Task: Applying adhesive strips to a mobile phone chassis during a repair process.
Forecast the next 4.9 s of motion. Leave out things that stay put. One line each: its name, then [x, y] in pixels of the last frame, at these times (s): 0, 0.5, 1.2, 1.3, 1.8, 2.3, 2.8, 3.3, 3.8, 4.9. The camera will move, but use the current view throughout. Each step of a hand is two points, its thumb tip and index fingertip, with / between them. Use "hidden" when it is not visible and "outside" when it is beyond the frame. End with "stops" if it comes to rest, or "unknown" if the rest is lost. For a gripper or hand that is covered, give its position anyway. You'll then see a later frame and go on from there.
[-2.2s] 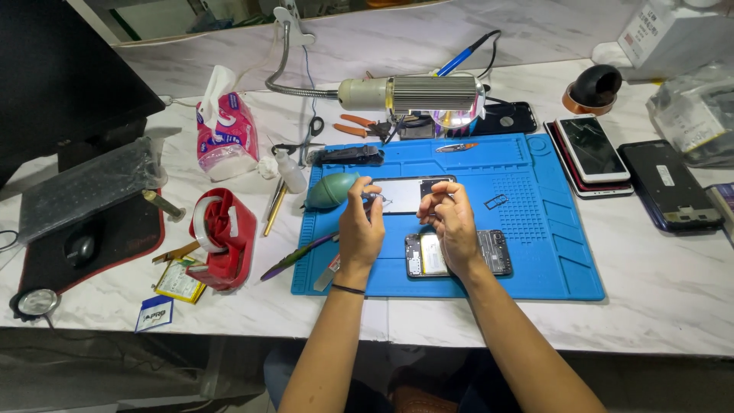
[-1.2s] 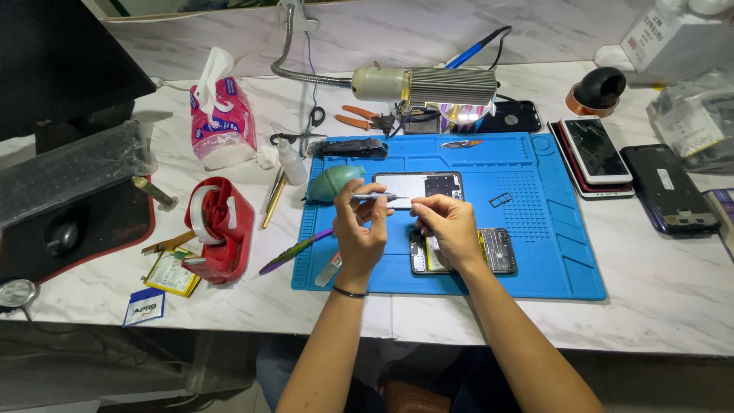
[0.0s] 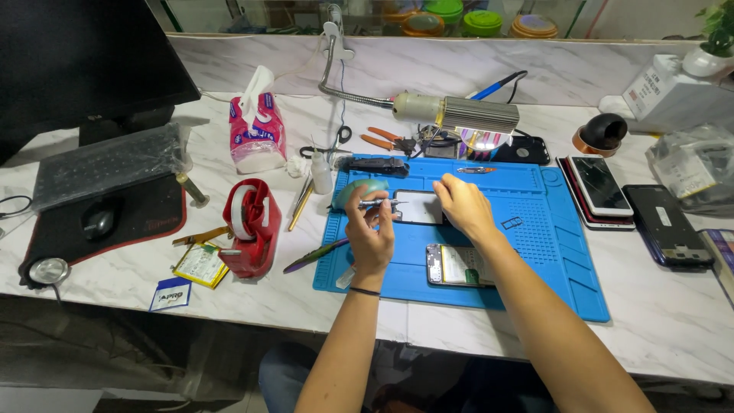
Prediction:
precision screwdriver: [380, 203] [412, 217] [423, 218] [420, 217] [408, 211] [414, 211] [413, 212] [410, 212] [419, 240] [429, 241]
left hand: [384, 203]/[365, 187] [419, 218]/[412, 207] [428, 219]/[425, 208] [425, 218]/[411, 201] [416, 211]/[393, 193] [417, 214]/[396, 195] [417, 215]/[397, 187] [415, 214]/[388, 190] [426, 245]/[415, 220] [436, 248]/[437, 222]
right hand: [433, 184]/[442, 199] [451, 202]/[445, 225] [450, 202]/[445, 227] [449, 202]/[444, 227] [444, 204]/[442, 229] [446, 202]/[444, 226] [442, 205]/[442, 229] [470, 206]/[457, 205] [468, 207]/[460, 198] [471, 204]/[460, 197]

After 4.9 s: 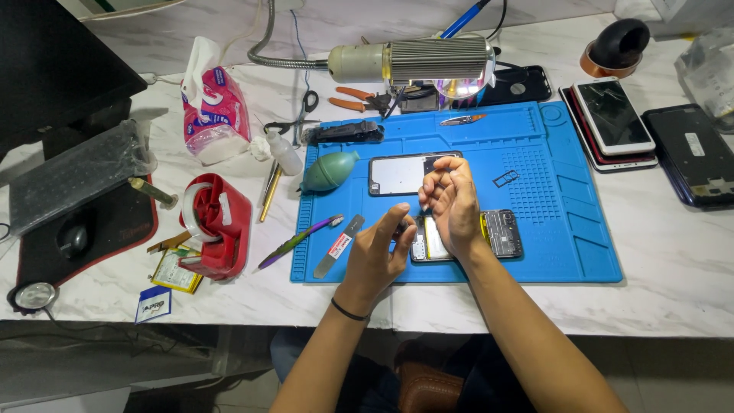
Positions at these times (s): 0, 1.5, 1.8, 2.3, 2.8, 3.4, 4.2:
precision screwdriver: [403, 225] [405, 220] [401, 219] [400, 222] [400, 223] [416, 235] [403, 221]
left hand: [413, 231]/[407, 204] [417, 228]/[416, 205] [425, 224]/[409, 196] [418, 221]/[406, 198] [417, 222]/[411, 197] [417, 239]/[430, 216] [418, 223]/[413, 197]

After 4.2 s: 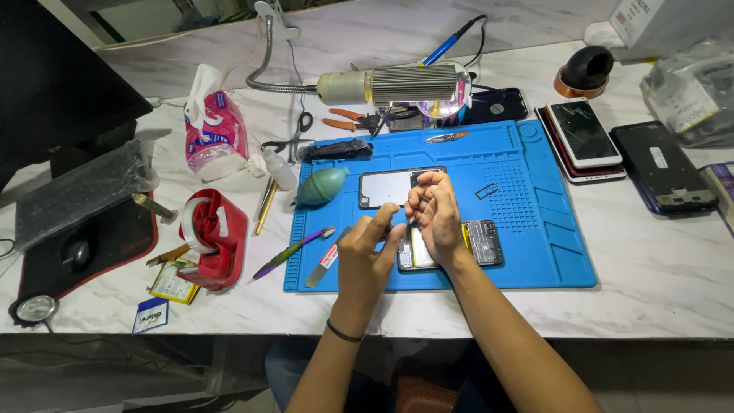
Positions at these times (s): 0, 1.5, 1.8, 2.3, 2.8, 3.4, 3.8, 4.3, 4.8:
precision screwdriver: [389, 227] [397, 233] [402, 227] [357, 198] [357, 189] [346, 195] [359, 202] [372, 206] [364, 206]
left hand: [403, 229]/[398, 205] [410, 235]/[403, 206] [404, 236]/[408, 210] [363, 200]/[345, 173] [360, 188]/[348, 169] [346, 197]/[324, 181] [359, 201]/[338, 186] [372, 206]/[350, 197] [368, 204]/[346, 196]
right hand: [433, 185]/[423, 177] [434, 185]/[424, 176] [430, 186]/[420, 177] [431, 185]/[422, 176] [430, 185]/[421, 176] [408, 191]/[403, 182] [404, 189]/[397, 200] [409, 185]/[406, 209] [409, 186]/[405, 198]

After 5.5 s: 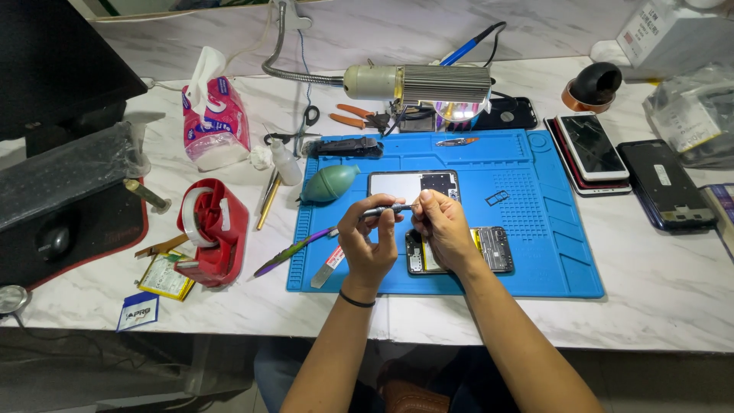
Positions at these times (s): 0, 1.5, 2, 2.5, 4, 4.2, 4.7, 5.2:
precision screwdriver: [387, 209] [377, 203] [379, 205] [389, 218] [404, 225] [404, 220] [405, 221] [410, 226]
left hand: [389, 209]/[369, 198] [378, 201]/[354, 185] [378, 201]/[349, 183] [402, 222]/[389, 198] [420, 232]/[409, 202] [408, 224]/[412, 200] [408, 224]/[410, 201] [418, 231]/[417, 201]
right hand: [423, 188]/[417, 211] [418, 191]/[417, 214] [449, 181]/[419, 183] [470, 178]/[431, 176] [494, 180]/[448, 173] stops

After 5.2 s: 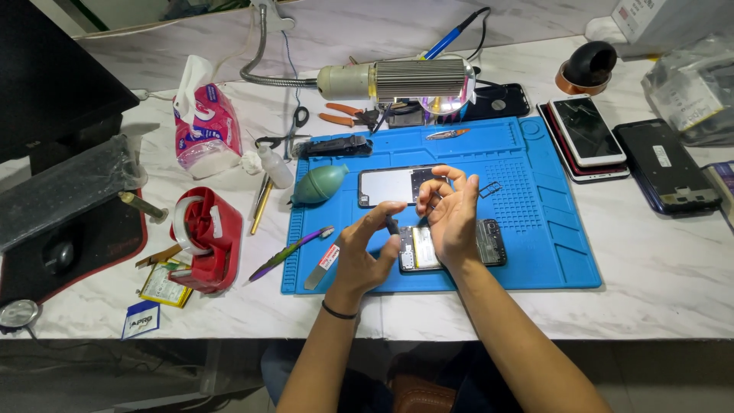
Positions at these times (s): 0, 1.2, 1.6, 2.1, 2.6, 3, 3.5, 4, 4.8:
left hand: [402, 230]/[398, 200] [403, 244]/[399, 202] [390, 241]/[394, 203] [396, 243]/[402, 208] [411, 238]/[404, 207] [402, 224]/[393, 200] [403, 235]/[395, 206] [400, 229]/[397, 204] [365, 226]/[373, 212]
right hand: [481, 175]/[438, 171] [409, 209]/[394, 205] [376, 234]/[382, 223] [379, 235]/[382, 234] [385, 236]/[384, 228] [428, 206]/[413, 195] [433, 201]/[422, 188] [430, 201]/[419, 187] [433, 199]/[421, 194]

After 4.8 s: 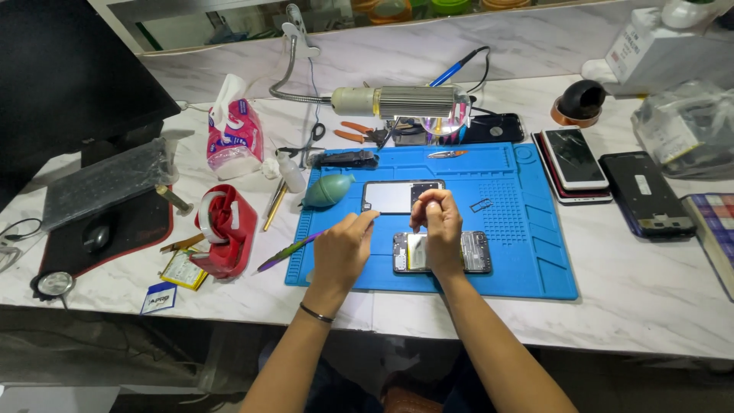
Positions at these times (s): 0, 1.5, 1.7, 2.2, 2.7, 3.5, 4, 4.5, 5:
precision screwdriver: hidden [355, 240] [355, 240] [359, 239] [361, 237] [371, 198] [366, 199] [351, 201] [346, 202]
phone back cover with silver and black inner side: [403, 197] [410, 209] [411, 214] [425, 198] stops
left hand: [367, 225]/[375, 213] [338, 221]/[337, 202] [339, 221]/[345, 203] [353, 221]/[361, 212] [360, 243]/[358, 239] [368, 199]/[362, 181] [361, 198]/[352, 180] [341, 198]/[327, 181] [336, 197]/[319, 183]
right hand: [429, 204]/[419, 199] [425, 224]/[433, 228] [431, 230]/[438, 235] [436, 206]/[441, 211] [416, 190]/[404, 183] [435, 196]/[428, 186] [430, 197]/[425, 187] [397, 204]/[388, 206] [401, 201]/[397, 216]

